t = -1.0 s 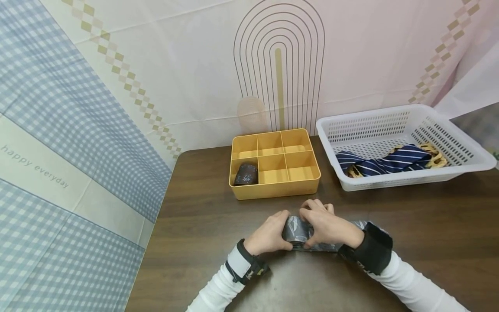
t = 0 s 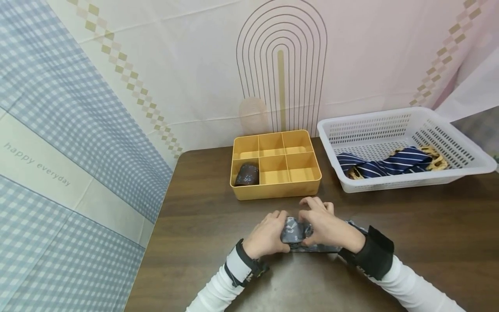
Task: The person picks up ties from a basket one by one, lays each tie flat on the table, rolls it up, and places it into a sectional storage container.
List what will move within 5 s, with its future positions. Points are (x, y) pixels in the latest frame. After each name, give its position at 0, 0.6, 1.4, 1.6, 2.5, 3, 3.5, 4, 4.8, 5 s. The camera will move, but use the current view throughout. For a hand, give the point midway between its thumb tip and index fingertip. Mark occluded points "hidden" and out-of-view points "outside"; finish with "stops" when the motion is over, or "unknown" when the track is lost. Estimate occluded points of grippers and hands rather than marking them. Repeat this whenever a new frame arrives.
gray patterned tie: (294, 231) (295, 231) (298, 231) (301, 231) (298, 230) (302, 230) (300, 231) (297, 232) (305, 230) (304, 231)
left hand: (291, 234) (293, 234) (298, 233) (301, 232) (295, 230) (299, 230) (298, 233) (293, 234) (303, 230) (301, 229)

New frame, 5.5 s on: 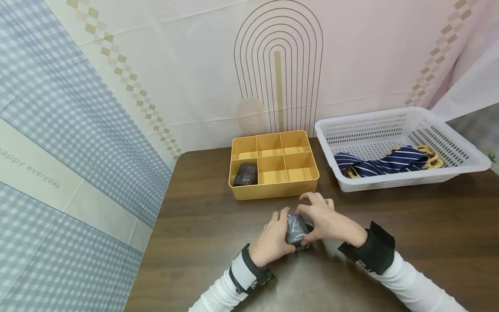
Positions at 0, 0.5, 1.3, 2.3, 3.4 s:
gray patterned tie: (296, 230) (300, 228) (295, 229) (271, 197) (278, 167)
left hand: (293, 227) (297, 227) (295, 228) (272, 199) (280, 172)
right hand: (301, 231) (305, 231) (305, 233) (316, 199) (334, 187)

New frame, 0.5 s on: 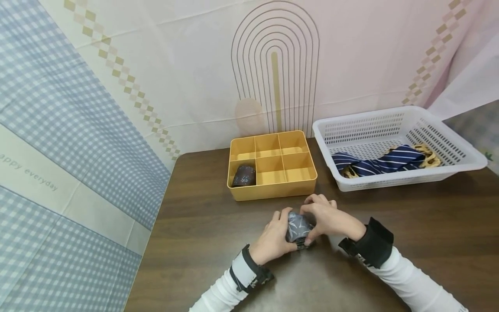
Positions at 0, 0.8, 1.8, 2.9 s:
gray patterned tie: (299, 228) (294, 229) (269, 197) (276, 167)
left hand: (296, 227) (293, 228) (270, 199) (278, 173)
right hand: (304, 231) (304, 233) (314, 199) (332, 187)

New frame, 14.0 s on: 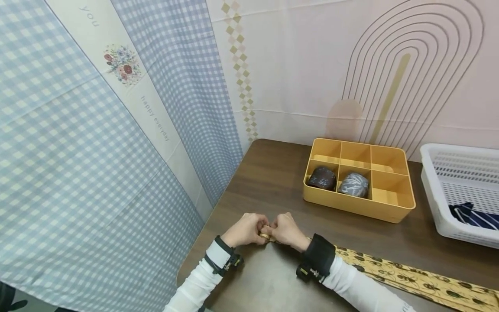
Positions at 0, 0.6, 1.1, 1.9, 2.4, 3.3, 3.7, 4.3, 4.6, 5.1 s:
yellow beetle-print tie: (378, 269) (379, 268) (382, 269) (390, 271) (389, 271) (393, 272) (393, 272) (396, 272) (400, 274) (401, 275)
left hand: (269, 235) (268, 233) (272, 233) (280, 236) (274, 235) (284, 239) (282, 238) (286, 238) (292, 240) (294, 241)
right hand: (272, 234) (275, 234) (277, 231) (286, 237) (284, 237) (288, 239) (289, 238) (290, 237) (296, 239) (296, 232)

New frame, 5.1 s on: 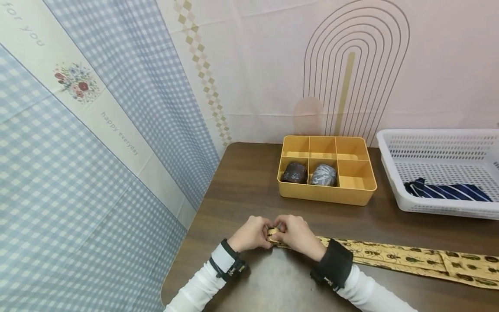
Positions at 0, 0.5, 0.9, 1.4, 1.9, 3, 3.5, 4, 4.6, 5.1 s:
yellow beetle-print tie: (374, 255) (376, 257) (378, 256) (381, 257) (385, 257) (392, 259) (398, 259) (404, 260) (412, 260) (416, 260)
left hand: (274, 239) (272, 241) (276, 241) (286, 243) (286, 244) (298, 244) (296, 245) (300, 245) (311, 246) (310, 248)
right hand: (275, 231) (279, 240) (284, 242) (292, 243) (291, 239) (306, 246) (304, 242) (313, 245) (320, 250) (315, 243)

